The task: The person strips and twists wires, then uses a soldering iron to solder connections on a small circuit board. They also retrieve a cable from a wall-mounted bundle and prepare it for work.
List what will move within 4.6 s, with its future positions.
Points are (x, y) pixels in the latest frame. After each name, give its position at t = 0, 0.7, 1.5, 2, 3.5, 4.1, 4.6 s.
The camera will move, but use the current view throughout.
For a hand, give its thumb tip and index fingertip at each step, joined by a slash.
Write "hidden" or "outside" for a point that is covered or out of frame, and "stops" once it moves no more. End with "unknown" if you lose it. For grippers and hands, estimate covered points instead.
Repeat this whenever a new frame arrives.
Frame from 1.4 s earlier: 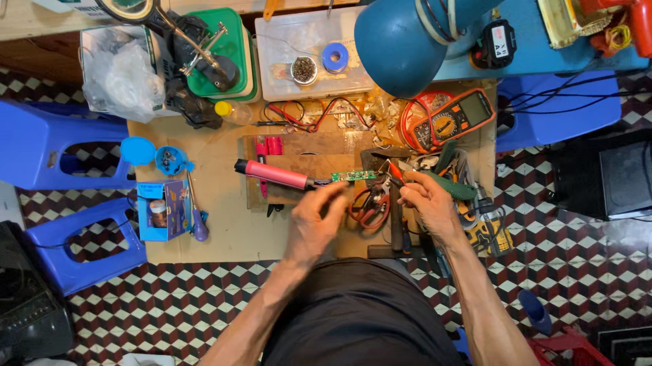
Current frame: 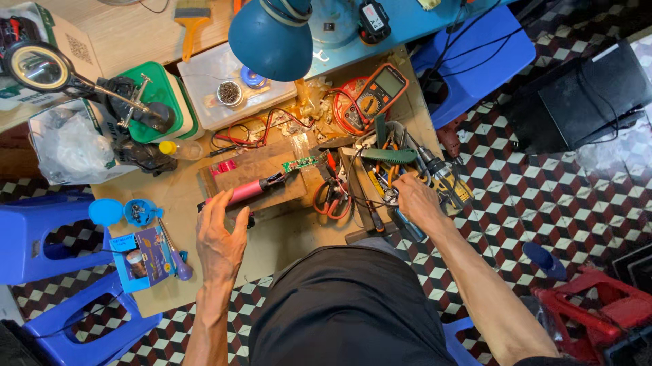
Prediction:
black power cord with plug: hidden (359, 128) outside outside outside outside outside
left hand: (246, 211)/(228, 191) (260, 186)/(242, 168) (255, 182)/(238, 166) (222, 168)/(207, 155) (229, 177)/(215, 165) (217, 185)/(201, 173) (187, 163)/(173, 154)
right hand: (400, 193)/(396, 187) (361, 147)/(354, 141) outside outside outside outside outside

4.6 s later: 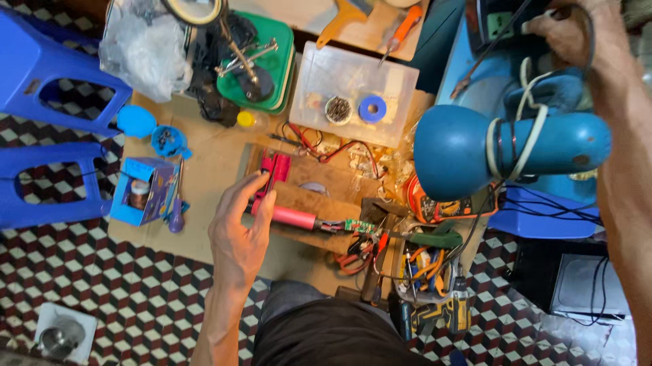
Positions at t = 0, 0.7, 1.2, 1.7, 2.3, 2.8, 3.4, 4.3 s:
black power cord with plug: (545, 22) (554, 34) (555, 19) outside outside outside outside hidden
left hand: (269, 195)/(261, 176) (338, 135)/(341, 111) (380, 121)/(398, 94) (409, 128)/(422, 101) (392, 135)/(399, 113) (389, 139)/(396, 114) (385, 135)/(393, 111) (291, 190)/(289, 163)
right hand: (530, 21)/(546, 10) (530, 44)/(546, 29) (547, 25)/(549, 22) outside outside outside outside unknown

